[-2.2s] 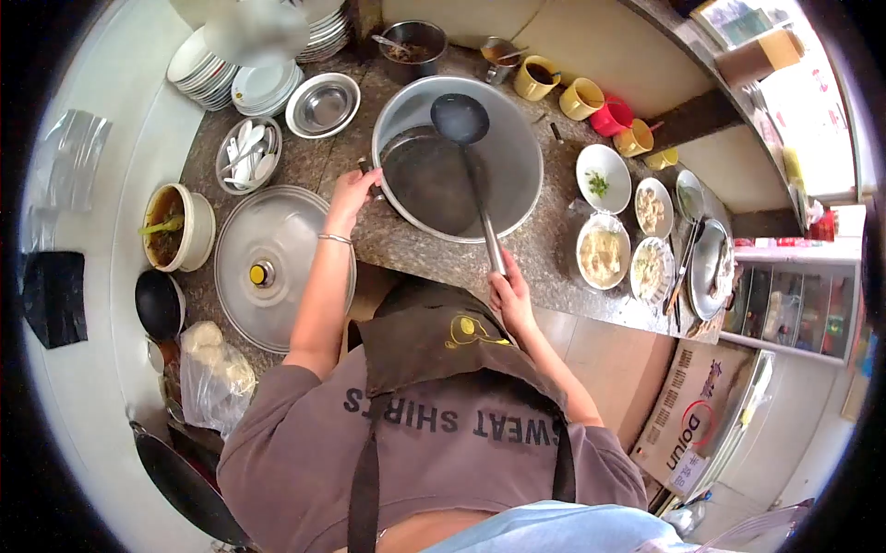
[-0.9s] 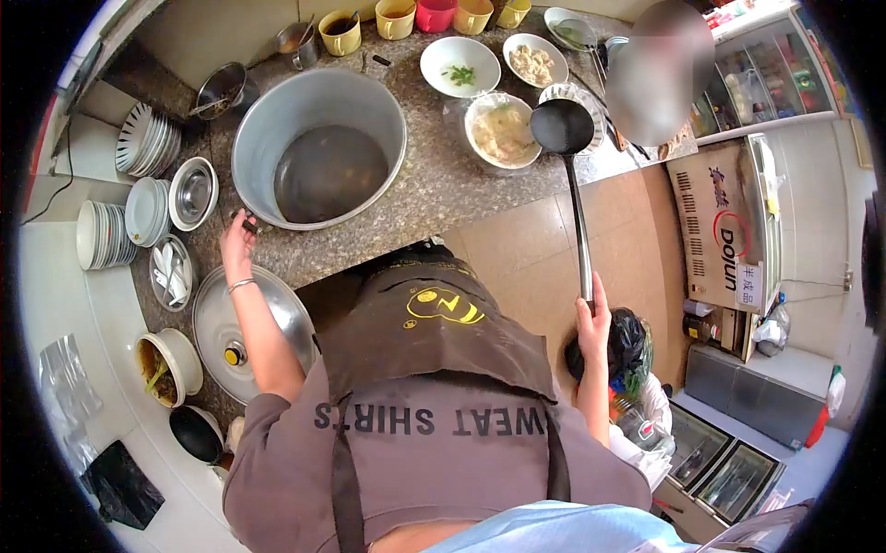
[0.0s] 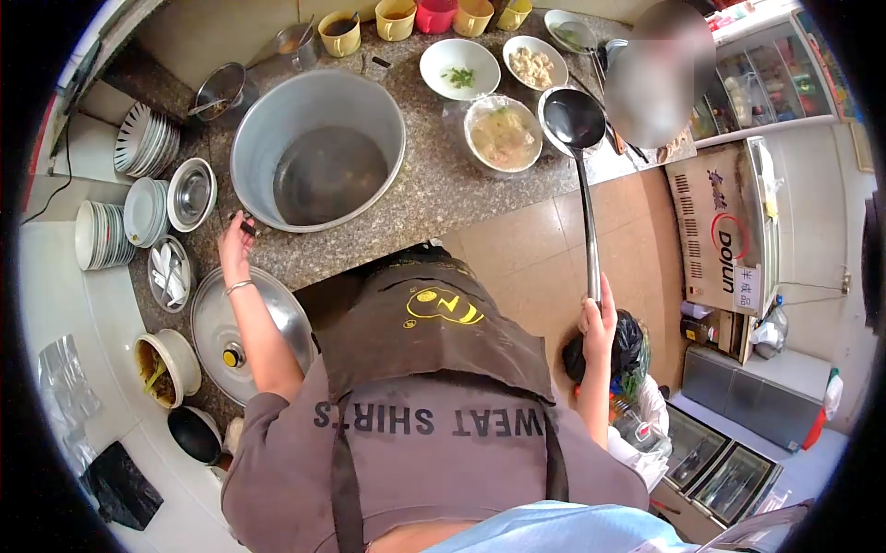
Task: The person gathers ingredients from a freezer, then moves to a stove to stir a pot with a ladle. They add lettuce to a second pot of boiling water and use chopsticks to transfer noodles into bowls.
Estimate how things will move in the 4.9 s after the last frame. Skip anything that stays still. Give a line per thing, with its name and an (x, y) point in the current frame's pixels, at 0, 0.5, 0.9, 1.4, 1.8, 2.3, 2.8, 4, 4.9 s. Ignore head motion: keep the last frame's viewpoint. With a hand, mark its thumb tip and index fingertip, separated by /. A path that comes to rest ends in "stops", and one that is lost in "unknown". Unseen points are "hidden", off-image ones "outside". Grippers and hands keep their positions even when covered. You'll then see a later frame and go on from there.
black ladle with long steel handle: (584, 191) (621, 190) (608, 179) (590, 173) (571, 161) (369, 172) (312, 198) (340, 176) (360, 133)
right hand: (588, 302)/(604, 276) (611, 280)/(629, 259) (615, 278)/(622, 256) (611, 269)/(608, 245) (588, 274)/(598, 247) (449, 237)/(444, 212) (379, 205)/(376, 211) (360, 182)/(364, 183) (443, 229)/(441, 194)

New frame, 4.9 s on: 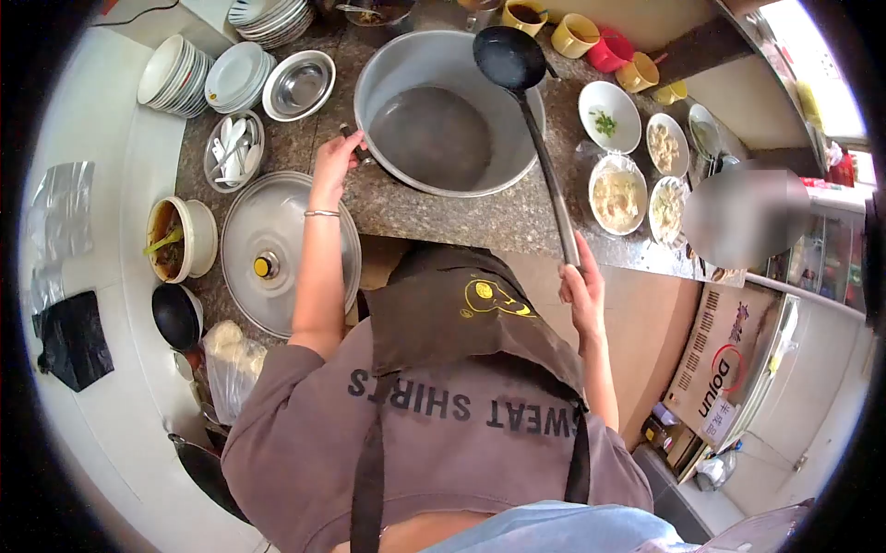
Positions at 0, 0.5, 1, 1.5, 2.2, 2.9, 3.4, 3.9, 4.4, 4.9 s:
black ladle with long steel handle: (537, 141) (657, 235) (668, 269) (680, 266) (676, 269) (484, 173) (470, 155) (465, 145) (474, 142) (603, 203)
right hand: (568, 270)/(577, 237) (632, 335)/(648, 315) (645, 350)/(653, 333) (654, 356)/(659, 334) (638, 352)/(632, 348) (503, 216)/(505, 215) (483, 176)/(482, 178) (483, 170)/(483, 169) (505, 211)/(512, 188) (600, 326)/(620, 299)

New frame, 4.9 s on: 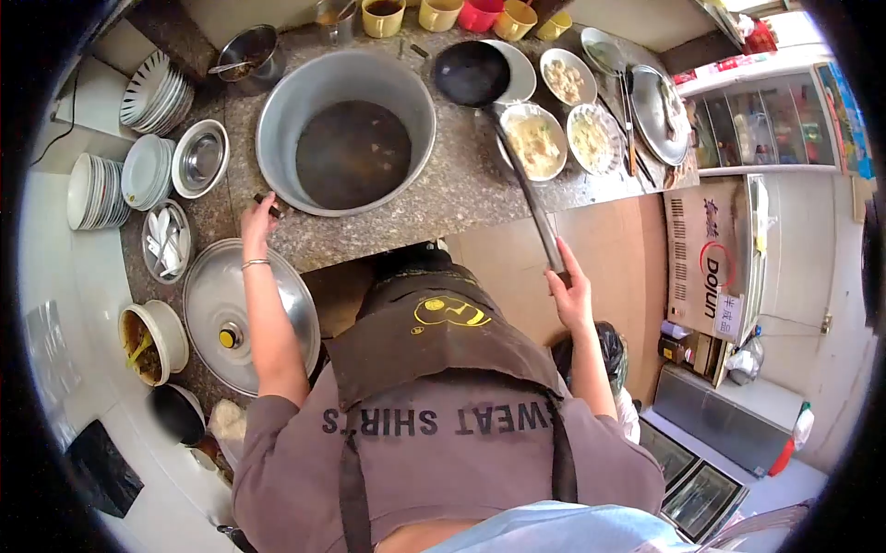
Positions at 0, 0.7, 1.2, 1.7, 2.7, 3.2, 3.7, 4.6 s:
black ladle with long steel handle: (509, 155) (616, 196) (639, 190) (670, 161) (624, 108) stops
long dark chopsticks: (630, 145) (630, 145) (630, 145) (630, 145) (623, 137) (627, 145) (637, 167) (637, 167)
left hand: (272, 194)/(273, 205) (424, 238)/(406, 230) (472, 253)/(454, 247) (497, 195)/(488, 195) (586, 245)/(580, 247) (576, 263)/(565, 266) (578, 290)/(562, 298) (568, 300)/(553, 307)
right hand: (549, 275)/(560, 241) (644, 297)/(654, 275) (660, 284)/(669, 266) (685, 244)/(693, 229) (651, 175)/(657, 164) (654, 190)/(656, 180) (578, 208)/(576, 193) (506, 155)/(500, 143)

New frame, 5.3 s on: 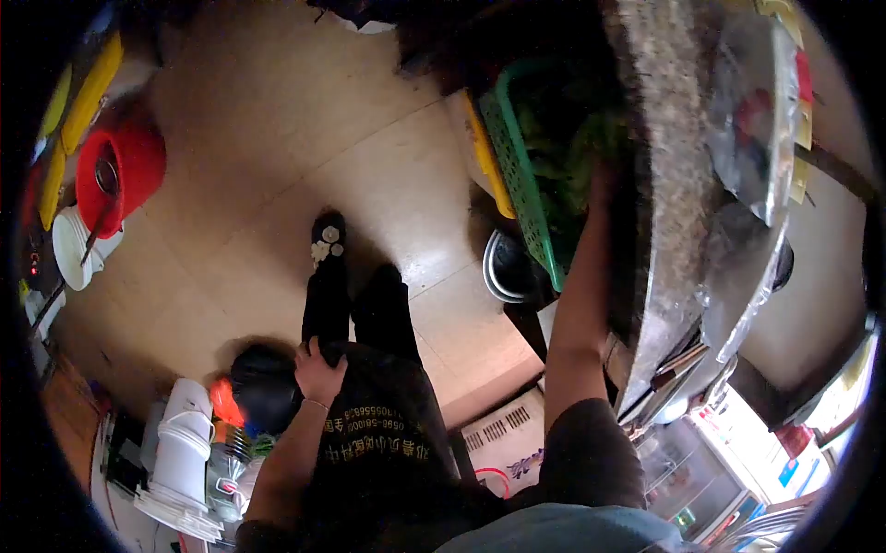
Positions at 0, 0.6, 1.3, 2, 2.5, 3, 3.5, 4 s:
large domed steel lid: (695, 373) (695, 373) (695, 373) (700, 384) (806, 383) hidden hidden hidden
white cloth with pink trim: hidden hidden hidden (712, 396) (825, 397) hidden hidden hidden
bunch of green lettuce leaves: (595, 145) (586, 242) (542, 413) (634, 448) (671, 335) stops
left hand: (341, 360)/(312, 339) (321, 377)/(300, 358) (630, 497)/(622, 474) (719, 411)/(728, 400) unknown
right hand: (600, 152)/(615, 149) (632, 216)/(621, 202) (657, 506)/(649, 489) (683, 484)/(683, 476) (710, 447)/(711, 434) (697, 452)/(699, 439) (730, 382)/(742, 381) (718, 372)/(744, 366)

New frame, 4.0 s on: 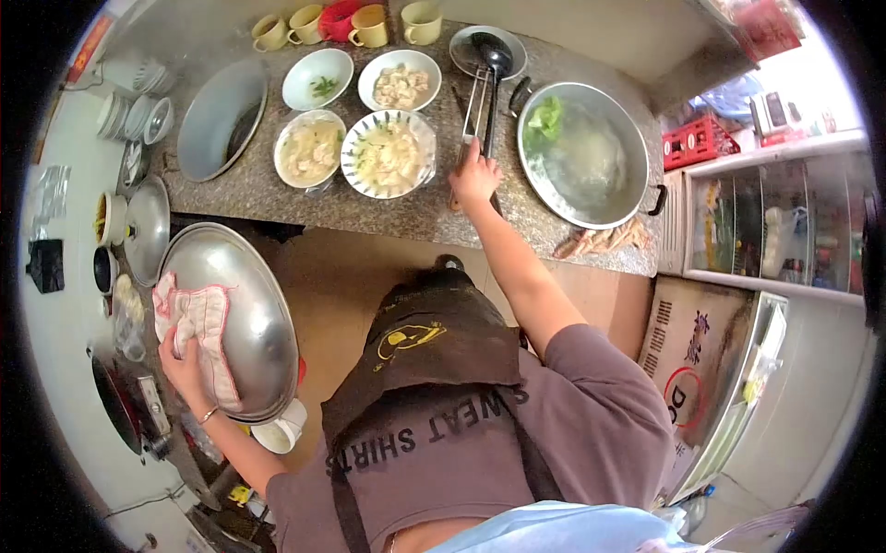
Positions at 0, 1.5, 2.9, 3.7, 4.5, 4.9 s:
large domed steel lid: (226, 322) (347, 412) (328, 394) (287, 387) (254, 327) (260, 332)
white cloth with pink trim: (197, 329) (335, 423) (315, 406) (269, 398) (235, 340) (241, 341)
small handful of green lettuce: hidden hidden hidden (406, 267) (630, 139) (623, 146)
left hand: (190, 340)/(174, 329) (330, 423)/(322, 425) (314, 411)/(305, 407) (270, 406)/(258, 404) (234, 352)/(217, 348) (239, 349)/(220, 346)
right hand: (456, 176)/(480, 142) (400, 203)/(396, 186) (395, 185)/(394, 183) (403, 257)/(398, 253) (644, 148)/(637, 146) (635, 155)/(638, 147)

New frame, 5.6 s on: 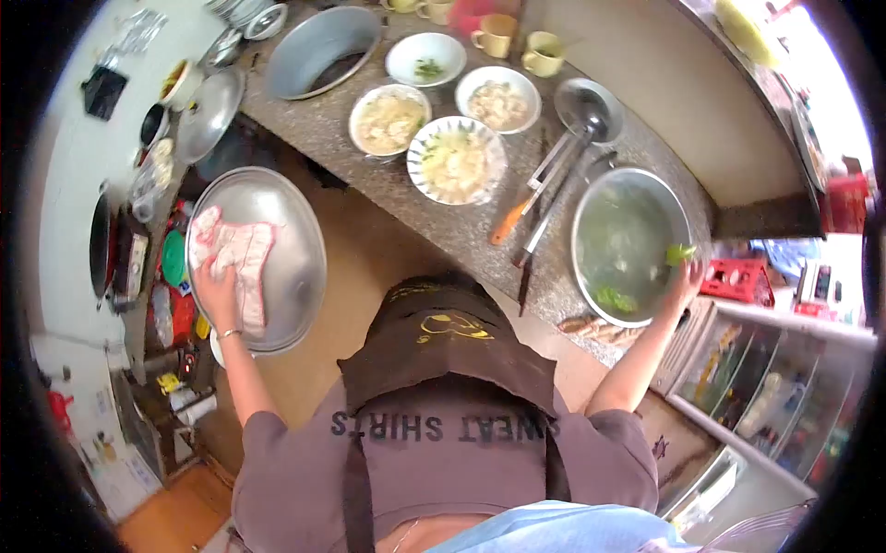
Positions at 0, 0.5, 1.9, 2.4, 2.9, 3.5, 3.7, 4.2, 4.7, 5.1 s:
long dark chopsticks: (537, 228) (537, 228) (537, 228) (550, 224) (457, 232) (449, 230) (471, 229) (503, 218) (528, 239) (516, 232)
large domed steel lid: (256, 260) (261, 146) (322, 52) stops
white cloth with pink trim: (233, 260) (238, 131) (315, 35) stops
small handful of green lettuce: (678, 254) (638, 236) hidden hidden hidden hidden hidden hidden hidden hidden
left hand: (229, 268)/(213, 258) (230, 131)/(220, 123) (287, 105)/(281, 100) (428, 252)/(433, 245) (438, 240)/(441, 260) (324, 208)/(342, 215) (276, 219)/(290, 223) (276, 223)/(288, 226) (286, 221)/(296, 223) (294, 208)/(305, 211)
right hand: (686, 261)/(700, 258) (620, 251)/(637, 245) (513, 221)/(533, 214) (520, 305)/(533, 295) (435, 364)/(437, 335) (411, 227)/(412, 225) (430, 219)/(430, 220) (440, 178)/(445, 180) (506, 209)/(500, 205) (521, 227)/(513, 221)

